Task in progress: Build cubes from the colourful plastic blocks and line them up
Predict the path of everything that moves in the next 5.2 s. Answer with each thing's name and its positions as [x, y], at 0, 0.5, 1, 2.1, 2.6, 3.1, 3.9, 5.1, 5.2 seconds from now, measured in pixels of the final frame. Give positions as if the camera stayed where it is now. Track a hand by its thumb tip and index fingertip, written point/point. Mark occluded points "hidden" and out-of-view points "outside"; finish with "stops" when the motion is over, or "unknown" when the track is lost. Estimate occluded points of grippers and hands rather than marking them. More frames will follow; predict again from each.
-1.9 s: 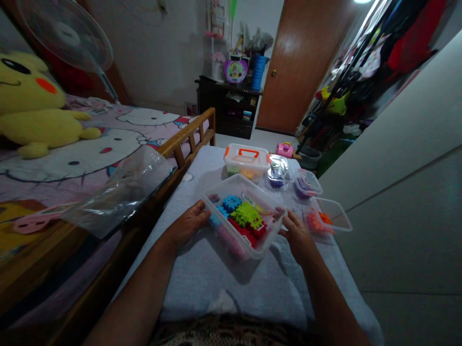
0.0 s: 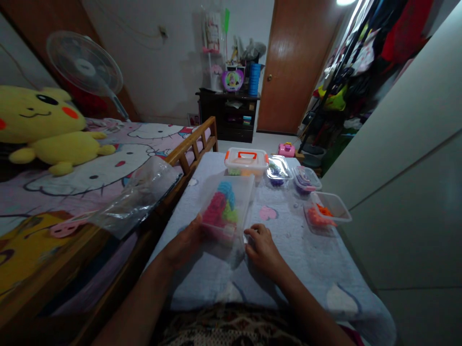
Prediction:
large clear plastic tub: [227, 213] [235, 211] [241, 204] [237, 201] hidden hidden [210, 194] [209, 156] [209, 154]
bunch of red, blue and green blocks: [221, 209] [234, 208] [246, 225] [247, 239] [243, 238] stops
left hand: [202, 213]/[220, 211] [216, 205]/[220, 202] [221, 197]/[217, 192] [204, 191]/[206, 185] unknown
right hand: [247, 245]/[242, 234] [245, 240]/[244, 220] [262, 223]/[266, 205] [262, 217]/[265, 204] [260, 222]/[256, 214] [260, 222]/[255, 214] [262, 223]/[257, 216] stops

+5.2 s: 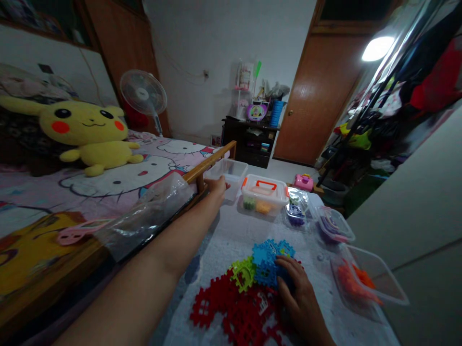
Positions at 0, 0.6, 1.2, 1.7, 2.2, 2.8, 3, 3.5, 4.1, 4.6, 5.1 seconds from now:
clear box with orange latches: [263, 199] [263, 199] [263, 199] [263, 199] [260, 198] [260, 199] [258, 203] [248, 216] [248, 216] [248, 217] [244, 217]
clear lid with orange handle: [265, 187] [265, 187] [265, 187] [265, 187] [264, 185] [262, 186] [260, 191] [249, 205] stops
bunch of yellow and green blocks: [257, 206] [257, 206] [257, 206] [257, 206] [258, 205] [257, 205] [254, 211] [244, 228] stops
left hand: [224, 177]/[212, 175] [228, 184]/[219, 171] [231, 188]/[230, 172] [230, 187]/[231, 171] [231, 187]/[233, 172] [245, 185]/[242, 184] [245, 189]/[241, 188] [227, 201]/[226, 198] [224, 202]/[225, 203] [222, 201]/[220, 198] [221, 200]/[222, 197]
right hand: [280, 279]/[274, 263] [280, 278]/[275, 263] [281, 273]/[277, 260] [281, 211]/[279, 203] [270, 192]/[273, 182] [275, 188]/[272, 187] [273, 192]/[269, 192] [273, 203]/[275, 201] [277, 203]/[272, 207] [283, 208]/[279, 212] [254, 205]/[252, 208]

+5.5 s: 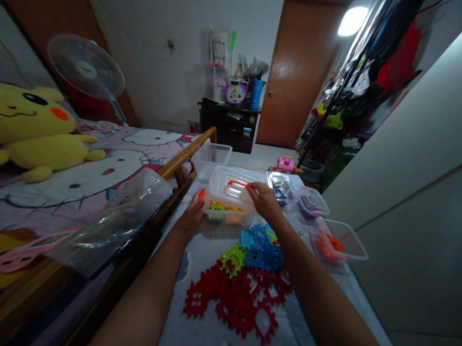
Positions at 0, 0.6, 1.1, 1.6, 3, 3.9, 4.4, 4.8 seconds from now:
clear box with orange latches: [230, 208] [231, 202] [231, 204] [236, 218] [238, 206] [225, 195] [227, 209] [232, 218]
clear lid with orange handle: [235, 187] [294, 216] [286, 214] [290, 222] [289, 225] [286, 224] [287, 227] [294, 222]
bunch of yellow and green blocks: [225, 211] [230, 208] [233, 211] [236, 224] [249, 256] [254, 297] stops
left hand: [204, 197]/[209, 188] [207, 200]/[205, 190] [212, 200]/[207, 199] [214, 228]/[205, 225] [222, 244]/[222, 242] [211, 238]/[205, 239] [201, 230]/[193, 229] [199, 222]/[195, 219]
right hand: [249, 188]/[245, 189] [298, 220]/[293, 221] [299, 227]/[292, 227] [296, 230]/[291, 228] [296, 230]/[291, 229] [294, 232]/[289, 230] [294, 231]/[289, 231] [301, 228]/[295, 225]

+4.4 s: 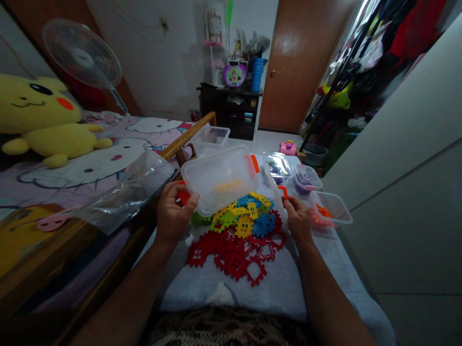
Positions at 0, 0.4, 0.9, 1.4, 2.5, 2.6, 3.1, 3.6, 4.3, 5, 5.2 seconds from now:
clear box with orange latches: [221, 180] [226, 188] [237, 205] [238, 206] [242, 207] [242, 207] [242, 208] [243, 206] [243, 201] [238, 159] [237, 157]
clear lid with orange handle: [276, 195] [283, 191] [253, 180] [235, 191] [237, 198] [237, 198] [241, 196] [242, 194] [243, 189] [238, 150] [238, 147]
left hand: [197, 196]/[191, 195] [195, 188]/[192, 188] [207, 183]/[210, 189] [206, 181]/[209, 183] [213, 190]/[213, 183] [213, 189]/[213, 183] [210, 191]/[214, 195] [215, 193]/[215, 186] [219, 186]/[217, 185] [226, 162]/[222, 161] [236, 158]/[228, 159]
right hand: [284, 200]/[281, 201] [291, 197]/[287, 196] [276, 179]/[268, 178] [249, 183]/[242, 187] [239, 224]/[232, 205] [239, 222]/[232, 204] [284, 191]/[285, 185] [273, 197]/[278, 182] [267, 189]/[270, 176] [252, 160]/[258, 155] [245, 164]/[249, 159]

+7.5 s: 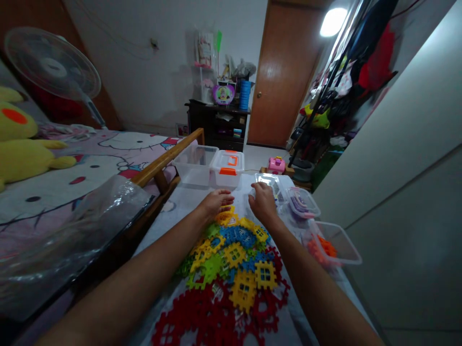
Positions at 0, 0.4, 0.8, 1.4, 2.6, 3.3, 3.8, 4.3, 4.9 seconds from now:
small transparent container: [269, 190] [268, 194] [268, 195] [259, 200] [227, 234] [221, 235] [231, 231] [231, 233] [255, 213]
small transparent lid: [269, 184] [268, 185] [268, 186] [280, 195] [316, 249] [289, 226] [237, 220] [234, 220] [256, 203]
bunch of purple and green blocks: [267, 193] [266, 191] [266, 193] [260, 202] [230, 252] [236, 253] stops
left hand: [234, 198]/[229, 193] [248, 215]/[244, 209] [251, 209]/[250, 204] [257, 198]/[252, 197] [203, 245]/[206, 250] [208, 231]/[196, 240] [216, 237]/[212, 233] [220, 237]/[214, 230] [242, 207]/[238, 204]
right hand: [251, 195]/[250, 187] [266, 203]/[263, 200] [266, 205]/[262, 204] [280, 203]/[278, 205] [342, 243]/[348, 244] [293, 246]/[297, 246] [224, 259]/[219, 258] [232, 257]/[230, 247] [274, 222]/[274, 217]

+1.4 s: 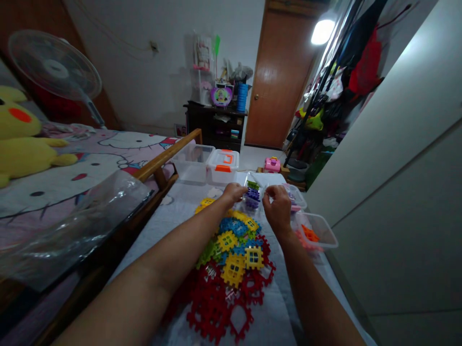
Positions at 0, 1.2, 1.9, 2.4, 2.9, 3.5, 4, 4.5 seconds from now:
small transparent container: [250, 194] [219, 218] [213, 218] [222, 214] [221, 216] [244, 201] [248, 188] [245, 187]
small transparent lid: [269, 187] [295, 230] [270, 209] [227, 205] [225, 206] [245, 192] [250, 181] [246, 180]
bunch of purple and green blocks: [252, 195] [221, 231] [225, 230] stops
left hand: [249, 193]/[244, 191] [198, 228]/[200, 232] [202, 214]/[192, 223] [209, 221]/[206, 219] [213, 222]/[208, 217] [234, 197]/[230, 195] [246, 186]/[242, 185] unknown
right hand: [268, 195]/[266, 196] [315, 224]/[321, 225] [274, 226]/[277, 226] [216, 239]/[212, 238] [223, 236]/[221, 228] [261, 210]/[262, 206] [260, 191]/[263, 191] [257, 190]/[262, 192]

